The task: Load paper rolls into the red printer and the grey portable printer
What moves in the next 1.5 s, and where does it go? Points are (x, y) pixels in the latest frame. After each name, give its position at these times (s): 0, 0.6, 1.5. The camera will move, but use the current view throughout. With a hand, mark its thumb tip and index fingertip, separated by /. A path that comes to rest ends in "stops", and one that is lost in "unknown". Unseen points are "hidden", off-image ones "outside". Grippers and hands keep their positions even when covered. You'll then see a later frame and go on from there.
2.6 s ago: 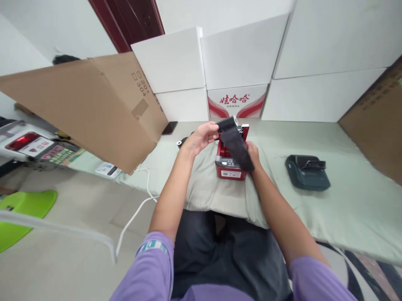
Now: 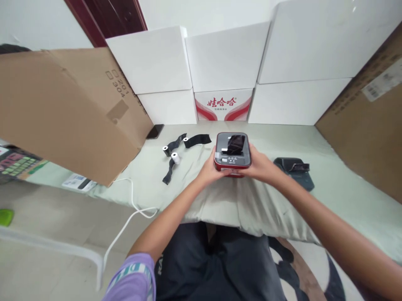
red printer: (232, 154) (265, 133) (264, 135)
left hand: (234, 171)/(219, 143) (267, 147)/(252, 125) (262, 138)/(254, 126)
right hand: (231, 169)/(235, 140) (266, 143)/(267, 127) (275, 151)/(297, 137)

